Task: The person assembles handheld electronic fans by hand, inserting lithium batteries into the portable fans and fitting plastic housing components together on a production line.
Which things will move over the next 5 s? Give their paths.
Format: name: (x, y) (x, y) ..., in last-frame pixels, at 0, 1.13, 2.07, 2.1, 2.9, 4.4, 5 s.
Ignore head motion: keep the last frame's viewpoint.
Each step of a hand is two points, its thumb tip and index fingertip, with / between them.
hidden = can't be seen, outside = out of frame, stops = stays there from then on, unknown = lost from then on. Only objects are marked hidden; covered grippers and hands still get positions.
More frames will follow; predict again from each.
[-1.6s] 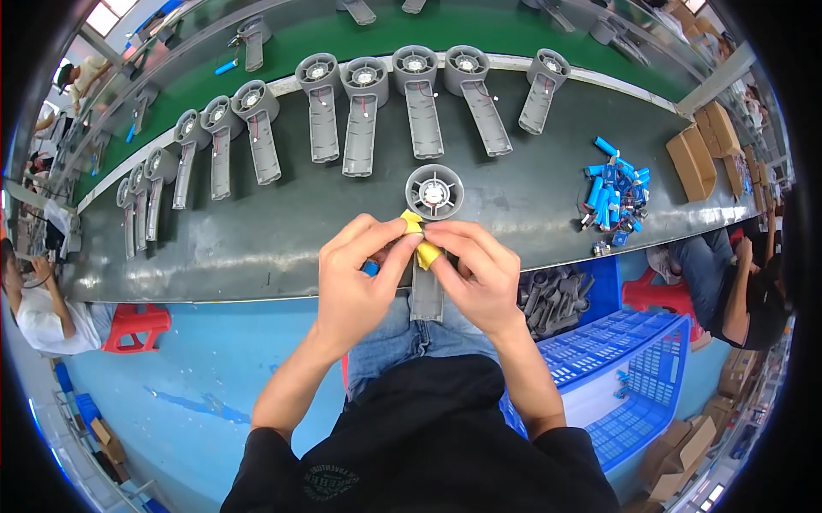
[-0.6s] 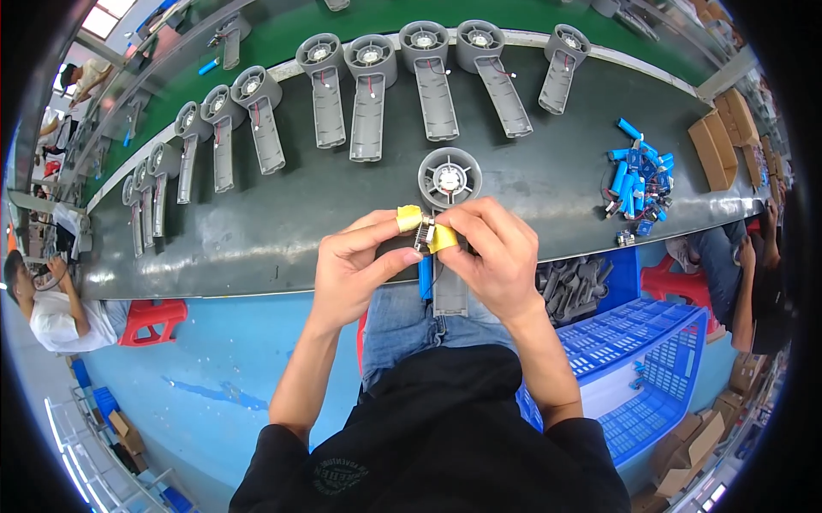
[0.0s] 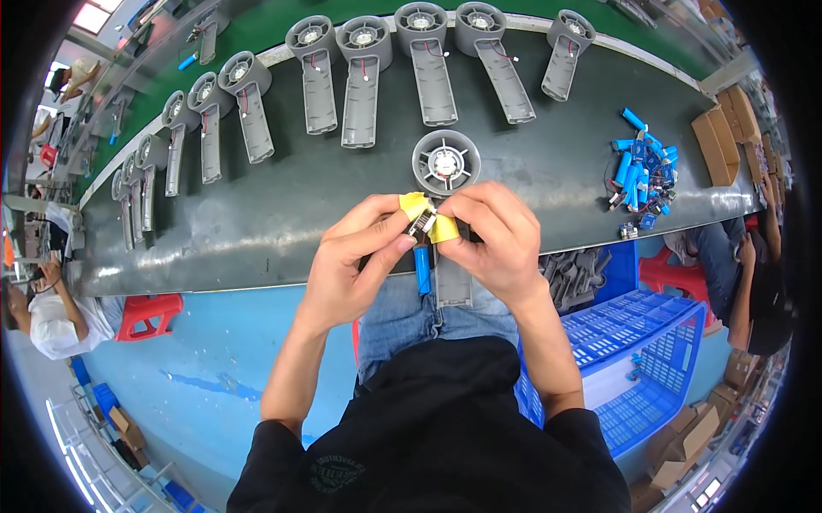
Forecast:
gray fan housing: (450, 215) (452, 212) outside outside outside stops
gray fan housing: hidden hidden (216, 3) (216, 3) (228, 15) (454, 212) (423, 207)
blue battery with circuit board: (423, 263) (423, 265) (199, 39) (212, 34) (202, 54) stops
blue battery with circuit board: hidden hidden hidden hidden hidden (654, 129) (608, 189)
left hand: (404, 243)/(418, 212) (402, 240)/(423, 215) outside/(344, 8) outside outside (459, 164)/(445, 126) (526, 183)/(540, 114)
right hand: (444, 227)/(450, 208) (444, 226)/(455, 210) (417, 22)/(417, 2) outside (560, 2)/outside (671, 132)/(664, 127) (657, 163)/(628, 149)

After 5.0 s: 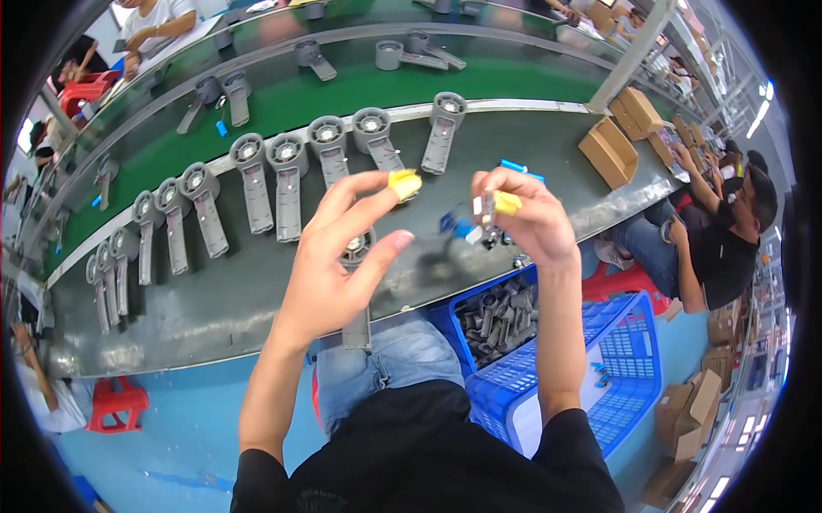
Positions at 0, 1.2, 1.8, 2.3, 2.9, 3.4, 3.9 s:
gray fan housing: (356, 285) (356, 285) (356, 285) (356, 285) (341, 280) stops
blue battery with circuit board: (470, 231) (393, 289) (290, 290) (300, 306) (314, 326) (333, 314) (339, 323)
left hand: (398, 244)/(397, 196) (387, 274)/(382, 260) (290, 296)/(303, 281) (355, 306)/(364, 295) (315, 286)/(311, 262) (325, 296)/(324, 269) (338, 304)/(340, 280)
right hand: (503, 198)/(482, 197) (465, 253)/(447, 214) (366, 313)/(366, 288) (377, 320)/(389, 298) (353, 281)/(348, 266) (356, 286)/(353, 270) (363, 295)/(352, 284)

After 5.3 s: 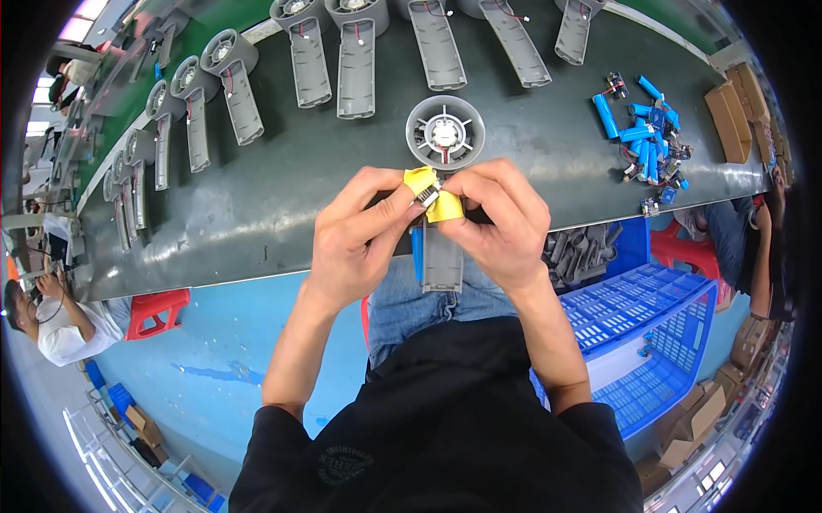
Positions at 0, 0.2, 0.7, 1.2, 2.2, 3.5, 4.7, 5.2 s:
gray fan housing: (444, 192) (444, 192) (445, 193) (442, 195) outside outside stops
gray fan housing: outside outside outside outside outside outside (669, 23) (667, 41)
gray fan housing: (154, 2) (154, 2) (154, 2) (154, 2) (154, 2) (90, 93) (638, 30) (638, 30)
blue battery with circuit board: (417, 248) (417, 247) (417, 251) (414, 254) outside hidden outside outside
left hand: (409, 208)/(417, 189) (410, 211)/(418, 191) (408, 213)/(416, 194) (408, 216)/(425, 194) outside (94, 117)/(87, 120) outside outside
right hand: (444, 203)/(453, 183) (447, 201)/(454, 184) (443, 208)/(455, 187) (443, 208)/(455, 193) outside outside (665, 30)/(659, 25) outside

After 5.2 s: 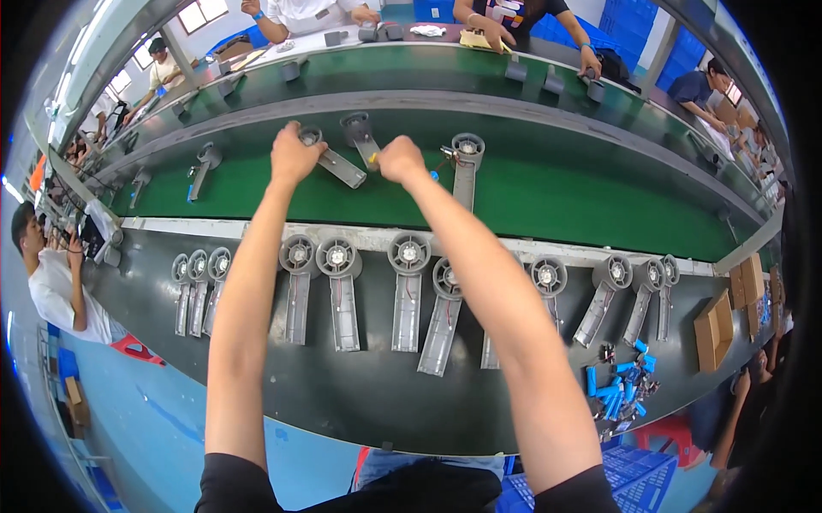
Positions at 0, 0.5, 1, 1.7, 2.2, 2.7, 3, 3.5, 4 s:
gray fan housing: (330, 158) (362, 402) (479, 431) (486, 451) (486, 451) (486, 451) (487, 439) stops
gray fan housing: (363, 139) (583, 270) (597, 297) stops
blue battery with circuit board: hidden hidden (614, 365) (586, 404) (457, 446) (466, 430) (470, 422) (476, 410) (468, 410)
left hand: (319, 146)/(293, 125) (367, 396)/(360, 334) (482, 418)/(488, 382) (505, 408)/(511, 387) (456, 431)/(473, 400) (461, 421)/(471, 411) (473, 412)/(487, 404) (471, 415)/(477, 399) (461, 418)/(466, 404)
right hand: (372, 157)/(385, 161) (587, 316)/(583, 303) (620, 357)/(623, 343) (583, 425)/(592, 410) (519, 445)/(519, 426) (507, 425)/(503, 419) (503, 405)/(511, 391) (490, 411)/(490, 404) (482, 412)/(487, 404)

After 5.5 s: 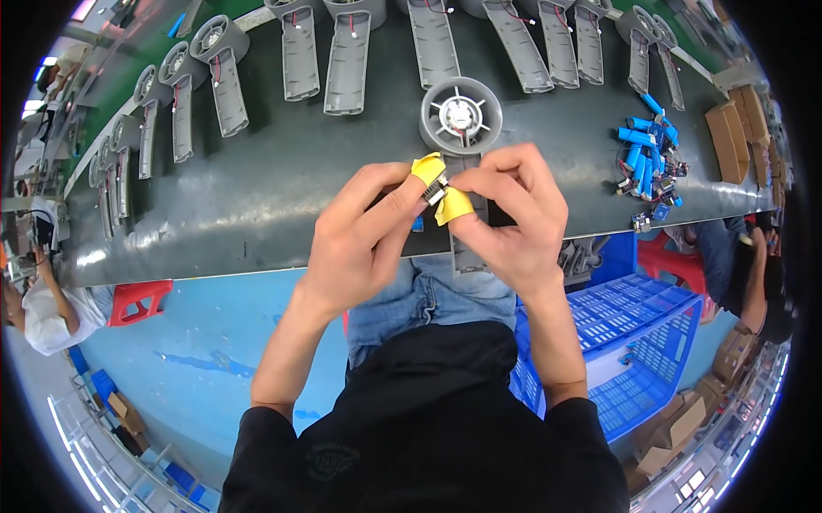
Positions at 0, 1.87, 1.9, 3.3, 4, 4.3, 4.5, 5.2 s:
gray fan housing: (464, 173) (451, 189) (453, 187) outside stops
gray fan housing: (433, 36) (433, 36) (433, 36) (441, 33) (455, 173) (462, 174) (461, 183) (461, 183)
blue battery with circuit board: (419, 221) (409, 233) (411, 231) outside stops
left hand: (413, 208)/(420, 181) (419, 207)/(438, 183) (418, 205)/(437, 180) outside (441, 165)/(458, 87) (446, 155)/(455, 84) (487, 150)/(496, 84) (427, 192)/(437, 175)
right hand: (460, 204)/(461, 183) (459, 199)/(466, 185) (458, 199)/(467, 185) outside (663, 207)/(674, 181) (665, 196)/(679, 163) (681, 196)/(714, 155) (484, 203)/(480, 180)

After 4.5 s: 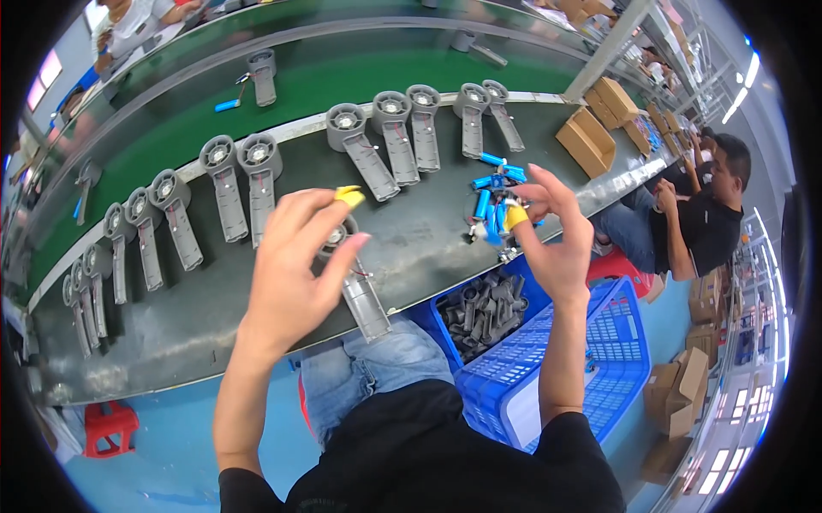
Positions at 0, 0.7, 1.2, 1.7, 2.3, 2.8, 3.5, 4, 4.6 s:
blue battery with circuit board: (498, 221) hidden hidden (331, 304) (329, 301) (328, 307) (328, 305) (326, 311) (320, 306)
left hand: (356, 247)/(350, 206) (331, 284)/(334, 272) (331, 279)/(328, 266) (324, 300)/(317, 281) (322, 297)/(319, 278) (323, 293)/(320, 278) (322, 291)/(323, 273) (320, 295)/(327, 279) (322, 283)/(321, 264)
right hand: (518, 217)/(526, 174) (377, 284)/(369, 269) (350, 284)/(343, 268) (348, 287)/(338, 270) (347, 287)/(341, 269) (350, 287)/(347, 270) (349, 284)/(347, 268) (348, 283)/(348, 272) (363, 303)/(370, 251)

